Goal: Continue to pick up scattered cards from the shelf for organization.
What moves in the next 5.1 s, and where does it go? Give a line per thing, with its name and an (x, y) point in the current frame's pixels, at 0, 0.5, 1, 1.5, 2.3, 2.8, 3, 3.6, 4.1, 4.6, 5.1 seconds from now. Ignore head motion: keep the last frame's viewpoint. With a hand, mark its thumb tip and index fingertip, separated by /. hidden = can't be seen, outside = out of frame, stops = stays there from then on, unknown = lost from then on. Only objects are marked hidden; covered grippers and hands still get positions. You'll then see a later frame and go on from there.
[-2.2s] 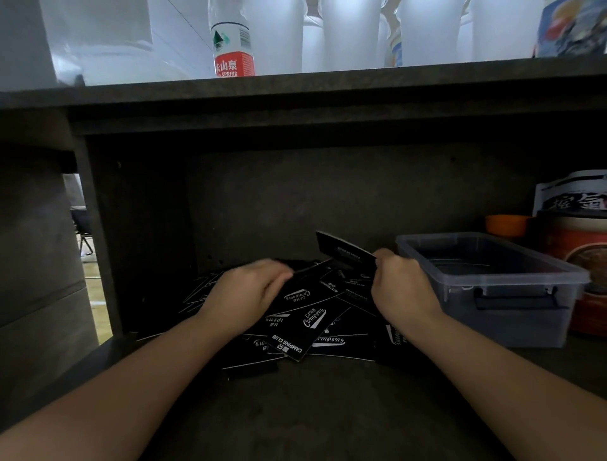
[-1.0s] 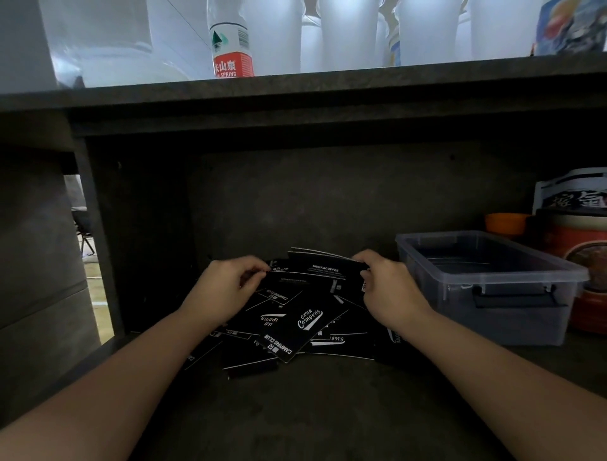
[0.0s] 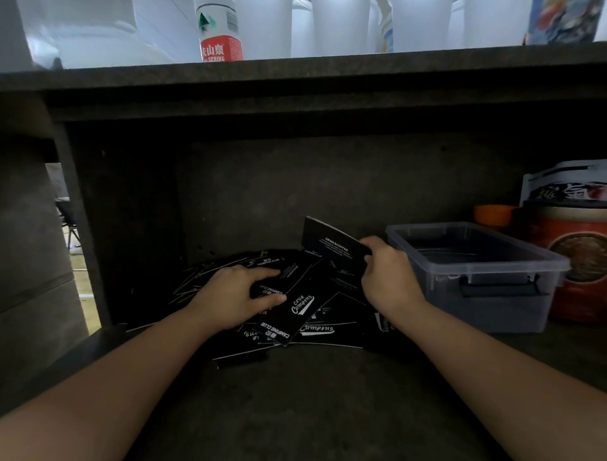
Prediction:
stack of black cards: (337, 245) (340, 238) (302, 264) (321, 262) (313, 271) (331, 251) (328, 269) (329, 258) (291, 279) (312, 277) (317, 271)
black card with white logo: (283, 277) (281, 265) (296, 265) hidden hidden hidden hidden hidden hidden hidden hidden
black card with small text: hidden hidden hidden (253, 278) (269, 274) hidden hidden hidden hidden hidden hidden
black card with white logo: hidden hidden hidden hidden hidden (275, 277) (276, 278) (285, 297) (291, 281) hidden hidden
black printed card: hidden hidden hidden hidden hidden hidden hidden hidden (242, 312) (240, 316) (261, 269)
left hand: (286, 296)/(281, 267) (243, 242)/(245, 245) (253, 250)/(253, 255) (264, 297)/(243, 261) (257, 267)/(247, 259) (259, 267)/(247, 249) (282, 306)/(278, 260) (266, 311)/(264, 284) (265, 275)/(254, 253) (219, 350)/(248, 296) (241, 276)/(248, 279)
right hand: (375, 261)/(357, 248) (377, 262)/(361, 236) (344, 256)/(332, 240) (350, 261)/(342, 258) (335, 263)/(324, 260) (371, 261)/(351, 248) (367, 274)/(346, 261) (363, 262)/(348, 254) (323, 269)/(317, 272) (343, 274)/(331, 269) (347, 272)/(334, 268)

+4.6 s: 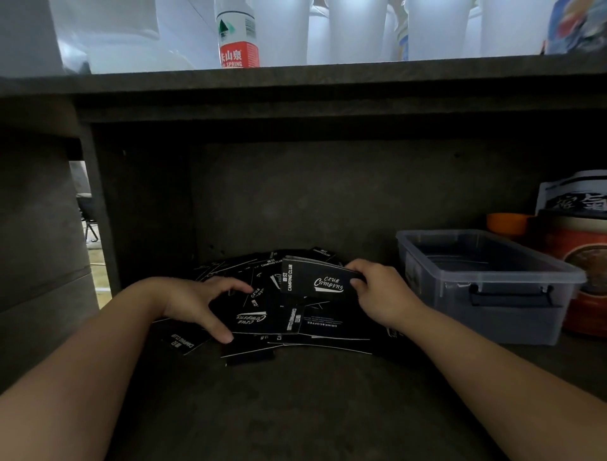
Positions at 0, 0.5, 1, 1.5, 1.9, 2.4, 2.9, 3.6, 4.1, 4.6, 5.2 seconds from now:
stack of black cards: (321, 279) (326, 274) (301, 285) (319, 276) (327, 267) (329, 268) (330, 270) (328, 269) (332, 273) stops
black printed card: (249, 315) (270, 270) (297, 287) hidden hidden hidden hidden hidden hidden hidden hidden
black card with small text: hidden hidden hidden (238, 277) (241, 279) (229, 249) (253, 236) hidden hidden hidden hidden
black printed card: hidden hidden hidden (277, 281) (277, 281) (277, 281) (277, 281) (280, 286) (281, 289) (293, 292) (260, 237)
left hand: (228, 347)/(257, 296) (251, 276)/(258, 279) (278, 279)/(268, 255) (234, 260)/(201, 252) (257, 288)/(236, 275) (211, 235)/(214, 237) (226, 236)/(228, 226) (289, 284)/(271, 233) (289, 316)/(289, 274) (290, 294)/(307, 276) (232, 230)/(234, 229)
right hand: (351, 278)/(339, 273) (355, 276)/(342, 272) (334, 278)/(322, 269) (353, 286)/(334, 270) (362, 273)/(344, 265) (359, 274)/(342, 270) (361, 272)/(348, 271) (351, 272)/(346, 272) (356, 274)/(353, 275) (357, 279)/(350, 270) (358, 275)/(347, 265)

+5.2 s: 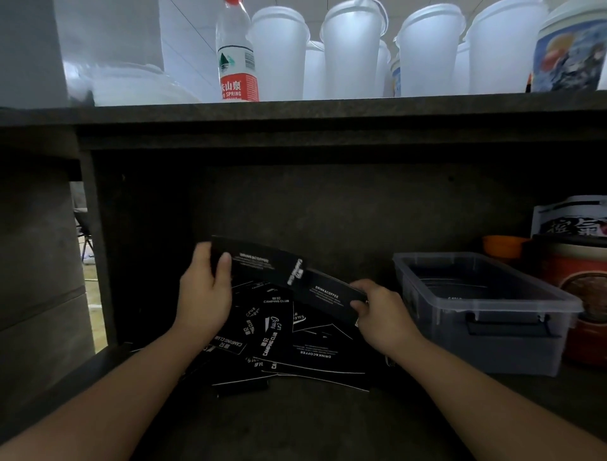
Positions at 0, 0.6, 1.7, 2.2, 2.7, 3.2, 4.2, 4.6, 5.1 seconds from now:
stack of black cards: (329, 296) (307, 303) (303, 304) (324, 299) (325, 298) (328, 295) (328, 287) (342, 279) (305, 309)
black printed card: (256, 261) (304, 304) hidden hidden hidden hidden hidden hidden hidden
black card with white logo: hidden hidden (268, 330) (268, 330) (271, 331) (290, 311) hidden hidden hidden
black card with white logo: hidden hidden hidden hidden hidden hidden (286, 315) (276, 304) (303, 313)
left hand: (228, 254)/(229, 253) (288, 300)/(283, 273) (263, 290)/(260, 297) (271, 300)/(263, 293) (273, 353)/(283, 305) (292, 296)/(297, 294) (266, 331)/(261, 294) (256, 311)/(261, 290) (278, 307)/(268, 277)
right hand: (355, 300)/(344, 288) (338, 303)/(331, 296) (334, 289)/(335, 300) (351, 301)/(347, 296) (353, 305)/(347, 296) (359, 303)/(350, 293) (358, 297)/(346, 284) (372, 294)/(359, 281) (329, 310)/(325, 300)

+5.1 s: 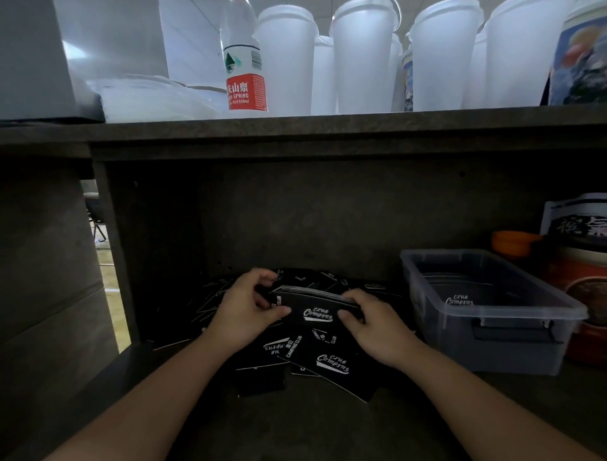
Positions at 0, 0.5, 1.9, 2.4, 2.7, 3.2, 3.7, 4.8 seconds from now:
stack of black cards: (315, 309) (295, 326) (263, 390) (259, 394) (262, 391) (267, 391) (267, 393) (271, 385)
black printed card: hidden hidden hidden (338, 328) (338, 328) (337, 329) (342, 359) (287, 350)
left hand: (289, 308)/(279, 278) (254, 283)/(258, 281) (228, 334)/(241, 338) (212, 336)/(211, 389) (211, 334)/(212, 385) (218, 336)/(218, 383) (216, 337)/(213, 390) (235, 339)/(224, 376)
right hand: (339, 310)/(334, 300) (308, 323)/(305, 304) (269, 385)/(253, 337) (343, 317)/(346, 315) (337, 341)/(344, 307) (341, 355)/(330, 291) (343, 387)/(351, 327) (346, 370)/(335, 337)

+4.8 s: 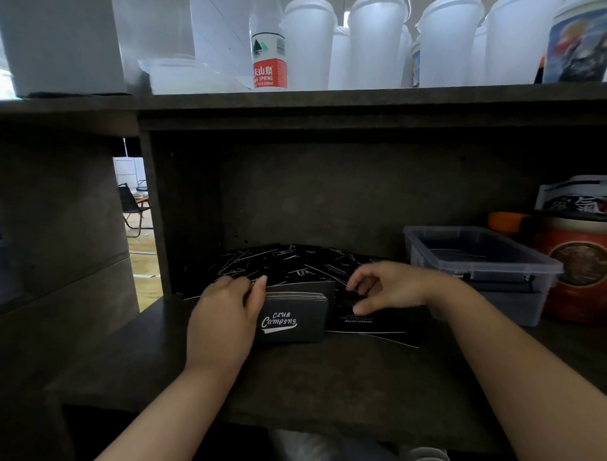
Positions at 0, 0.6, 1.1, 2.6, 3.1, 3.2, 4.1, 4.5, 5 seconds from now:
stack of black cards: (289, 317) (293, 322) (296, 325) (298, 324) (285, 320) (276, 319) (312, 319) (315, 316) (321, 313)
black printed card: (360, 319) (351, 299) (296, 293) hidden hidden hidden hidden hidden hidden
black printed card: hidden (381, 327) (381, 327) (333, 296) hidden hidden hidden hidden hidden
black printed card: hidden hidden hidden hidden hidden hidden hidden (249, 295) (259, 263)
left hand: (260, 280)/(251, 308) (252, 290)/(251, 312) (251, 284)/(265, 303) (258, 280)/(262, 294) (255, 280)/(267, 299) (241, 276)/(260, 279) (253, 265)/(255, 258) (249, 292)/(236, 281) (239, 283)/(242, 272)
right hand: (352, 313)/(342, 290) (351, 305)/(348, 291) (318, 283)/(302, 303) (327, 297)/(319, 273) (274, 306)/(267, 287) (269, 304)/(264, 281) (326, 309)/(337, 289) (328, 313)/(336, 286) (342, 308)/(346, 289)

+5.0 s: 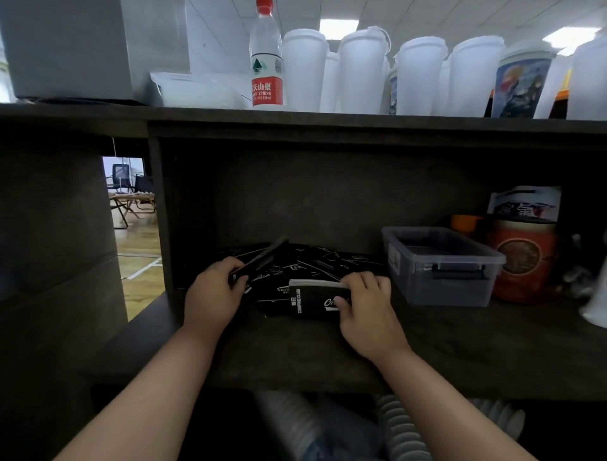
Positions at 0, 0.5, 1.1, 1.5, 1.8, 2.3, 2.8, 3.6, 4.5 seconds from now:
black printed card: (260, 259) (255, 270) hidden hidden hidden hidden hidden hidden hidden
black printed card: hidden hidden hidden hidden hidden hidden hidden (277, 294) (248, 272)
left hand: (242, 276)/(245, 267) (219, 275)/(235, 256) (279, 305)/(304, 288) (279, 289)/(265, 274) (288, 303)/(269, 281) (273, 275)/(271, 291) (274, 308)/(286, 258) (293, 305)/(278, 291) (224, 269)/(219, 258)
right hand: (336, 295)/(339, 279) (336, 293)/(337, 274) (332, 292)/(332, 273) (340, 294)/(346, 278) (344, 295)/(344, 281) (336, 290)/(338, 284) (328, 295)/(325, 273) (343, 291)/(340, 279) (340, 291)/(337, 281)

